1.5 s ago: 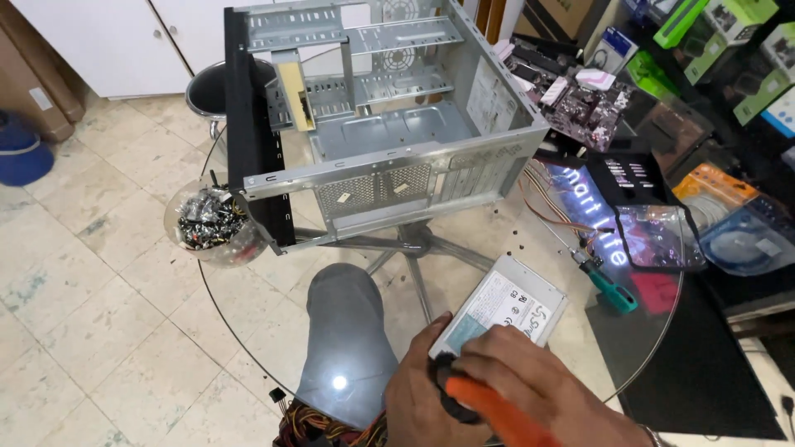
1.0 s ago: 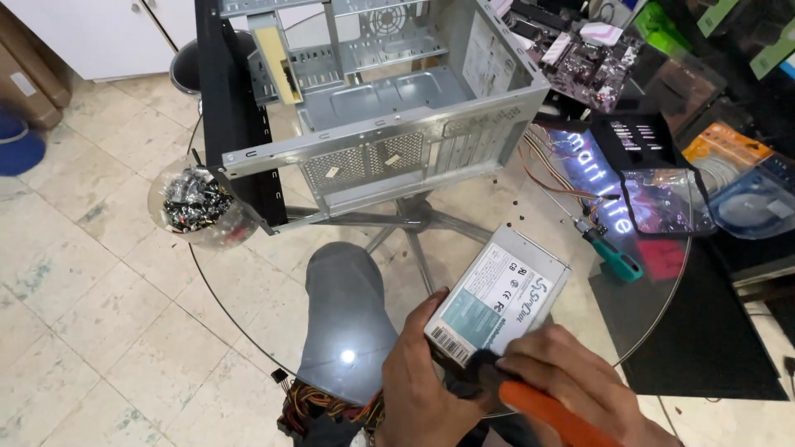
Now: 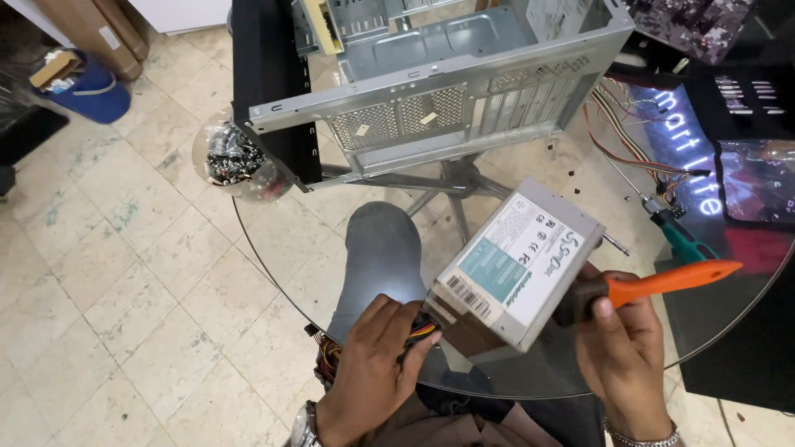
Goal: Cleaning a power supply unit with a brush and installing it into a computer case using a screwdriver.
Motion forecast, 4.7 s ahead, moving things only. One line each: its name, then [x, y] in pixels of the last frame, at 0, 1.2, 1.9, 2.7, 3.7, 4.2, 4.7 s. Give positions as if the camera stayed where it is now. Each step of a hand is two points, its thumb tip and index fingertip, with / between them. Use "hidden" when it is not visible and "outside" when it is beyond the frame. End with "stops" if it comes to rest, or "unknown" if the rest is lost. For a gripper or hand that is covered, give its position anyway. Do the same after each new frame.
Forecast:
grey power supply unit: [514, 271] [495, 233] [488, 232] [490, 232] [493, 227] [495, 223] [490, 230]
orange-handled brush: [646, 286] [537, 277] [648, 288] [455, 213] [407, 314] [452, 282] [476, 215]
left hand: [434, 335]/[424, 311] [442, 251]/[413, 256] [464, 272]/[419, 214] [495, 283]/[431, 234] [513, 297]/[434, 234] [500, 289]/[434, 232] [506, 294]/[436, 232]
right hand: [602, 305]/[601, 278] [517, 298]/[507, 274] [600, 282]/[630, 261] [500, 208]/[501, 184] [498, 281]/[495, 268] [507, 255]/[498, 226] [522, 236]/[522, 214]

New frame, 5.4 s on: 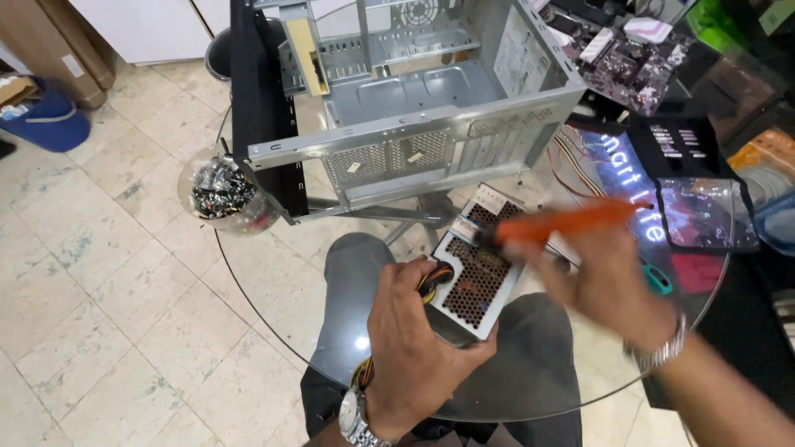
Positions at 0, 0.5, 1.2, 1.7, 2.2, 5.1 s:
grey power supply unit: [481, 267] [471, 269] [498, 265] [790, 338] hidden [680, 286]
orange-handled brush: [553, 223] [542, 300] [523, 299] stops
left hand: [490, 320]/[432, 265] [491, 326]/[408, 250] [479, 289]/[408, 219] outside/[672, 299] [655, 270]/[685, 264] [243, 224]/[191, 195]
right hand: [516, 263]/[522, 243] [540, 328]/[537, 315] [595, 318]/[598, 283] outside unknown

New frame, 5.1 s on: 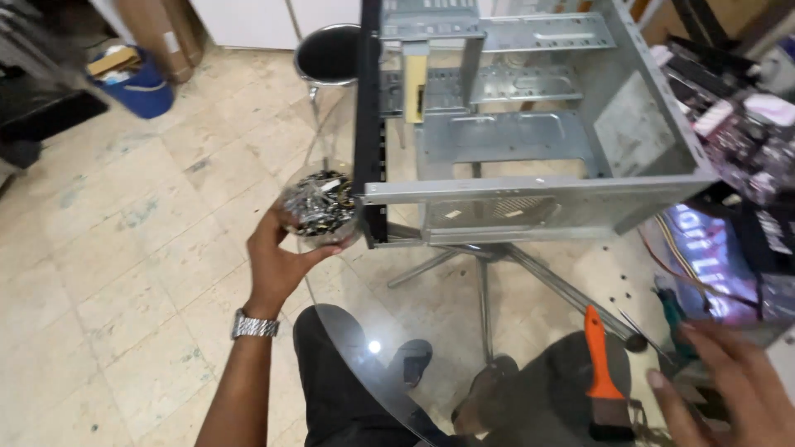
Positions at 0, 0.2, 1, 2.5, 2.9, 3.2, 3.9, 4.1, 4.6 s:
open metal computer case: [515, 124] [515, 124] [515, 124] [515, 124] [512, 129] [487, 143] [483, 171] [476, 181] [470, 183]
clear plastic tub of screws: [320, 209] [320, 219] [467, 321] [760, 252] [744, 251] stops
left hand: [339, 248]/[299, 213] [342, 251]/[304, 250] [484, 367]/[451, 354] [605, 244]/[573, 211] [434, 226]/[421, 209] [487, 286]/[469, 271] [512, 314]/[486, 271] [268, 141]/[242, 123] [261, 196]/[277, 143]
right hand: [656, 375]/[687, 329] [634, 401]/[644, 349] [737, 281]/[736, 315] outside [636, 186]/[640, 193] [610, 180]/[652, 171] [615, 173]/[617, 153] [578, 223]/[627, 169] [598, 214]/[605, 155]

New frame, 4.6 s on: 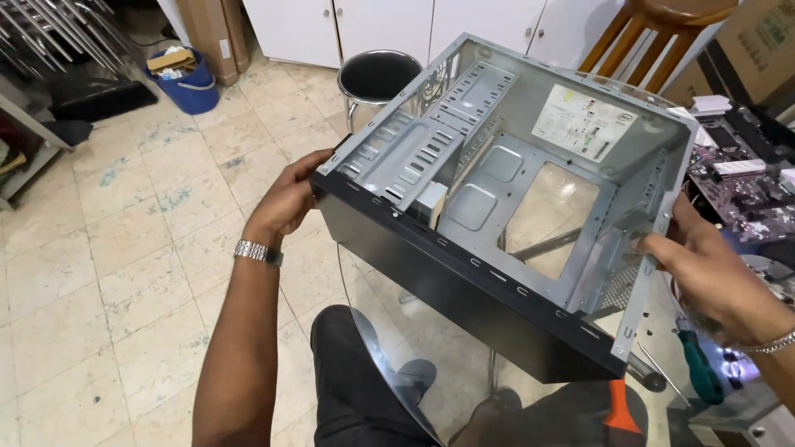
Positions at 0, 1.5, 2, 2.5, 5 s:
open metal computer case: [509, 205] [495, 220] [566, 101] [559, 63] [520, 187]
left hand: [321, 193]/[341, 148] [323, 221]/[322, 221] [320, 89]/[322, 69] outside [310, 235]/[326, 213]
right hand: [638, 242]/[646, 191] [613, 324]/[635, 284] unknown

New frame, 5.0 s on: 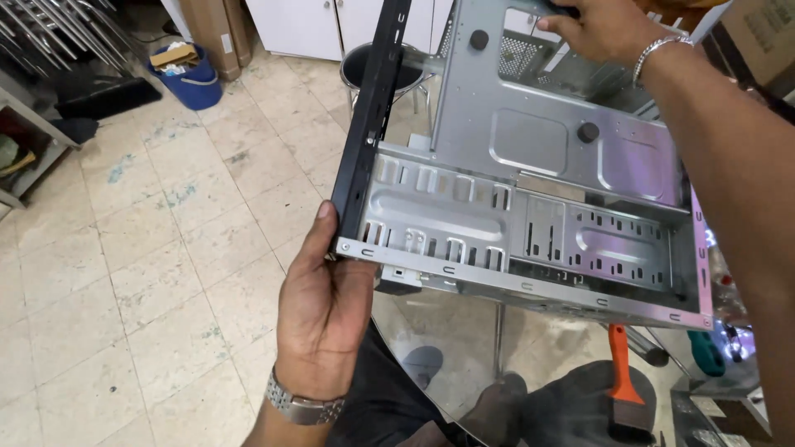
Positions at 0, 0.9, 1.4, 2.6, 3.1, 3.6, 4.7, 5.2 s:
grey power supply unit: [727, 416] [727, 416] [727, 416] [756, 399] [750, 400] [727, 410] stops
open metal computer case: [528, 168] [523, 177] [538, 169] [489, 178] [489, 178] [529, 191] [540, 180] [525, 184]
green-handled screwdriver: [704, 351] [704, 351] [704, 351] [704, 351] [704, 351] [670, 309] hidden [591, 201]
left hand: [329, 209]/[342, 190] [367, 221]/[377, 206] [382, 270]/[374, 231] unknown
right hand: [544, 23]/[546, 10] [507, 65]/[496, 38] [545, 76]/[540, 44] outside outside [677, 339]/[661, 324] unknown

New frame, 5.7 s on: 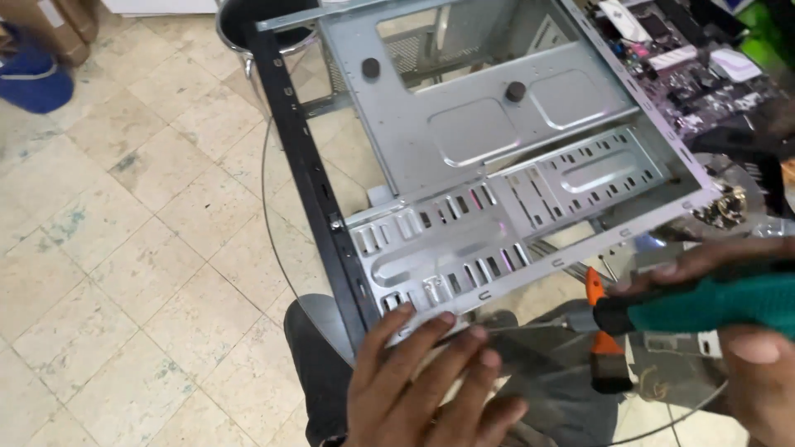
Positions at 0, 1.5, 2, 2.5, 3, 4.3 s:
green-handled screwdriver: [696, 307] [675, 444] [666, 430] [682, 431] outside [603, 428]
long metal screwdriver bit: [528, 327] [610, 349] [633, 331] stops
long metal screwdriver bit: [626, 291] [626, 291] [626, 291] [638, 326] [656, 376] [594, 416]
left hand: [523, 395]/[494, 343] [631, 357]/[617, 349] [618, 312]/[639, 310] [640, 300]/[642, 311] [651, 370]/[674, 368] [594, 400]/[575, 416]
right hand: [735, 328]/[665, 271] outside/[633, 390] [635, 418]/[646, 382] [645, 416]/[658, 384] [706, 441]/[680, 410] [593, 440]/[582, 399]

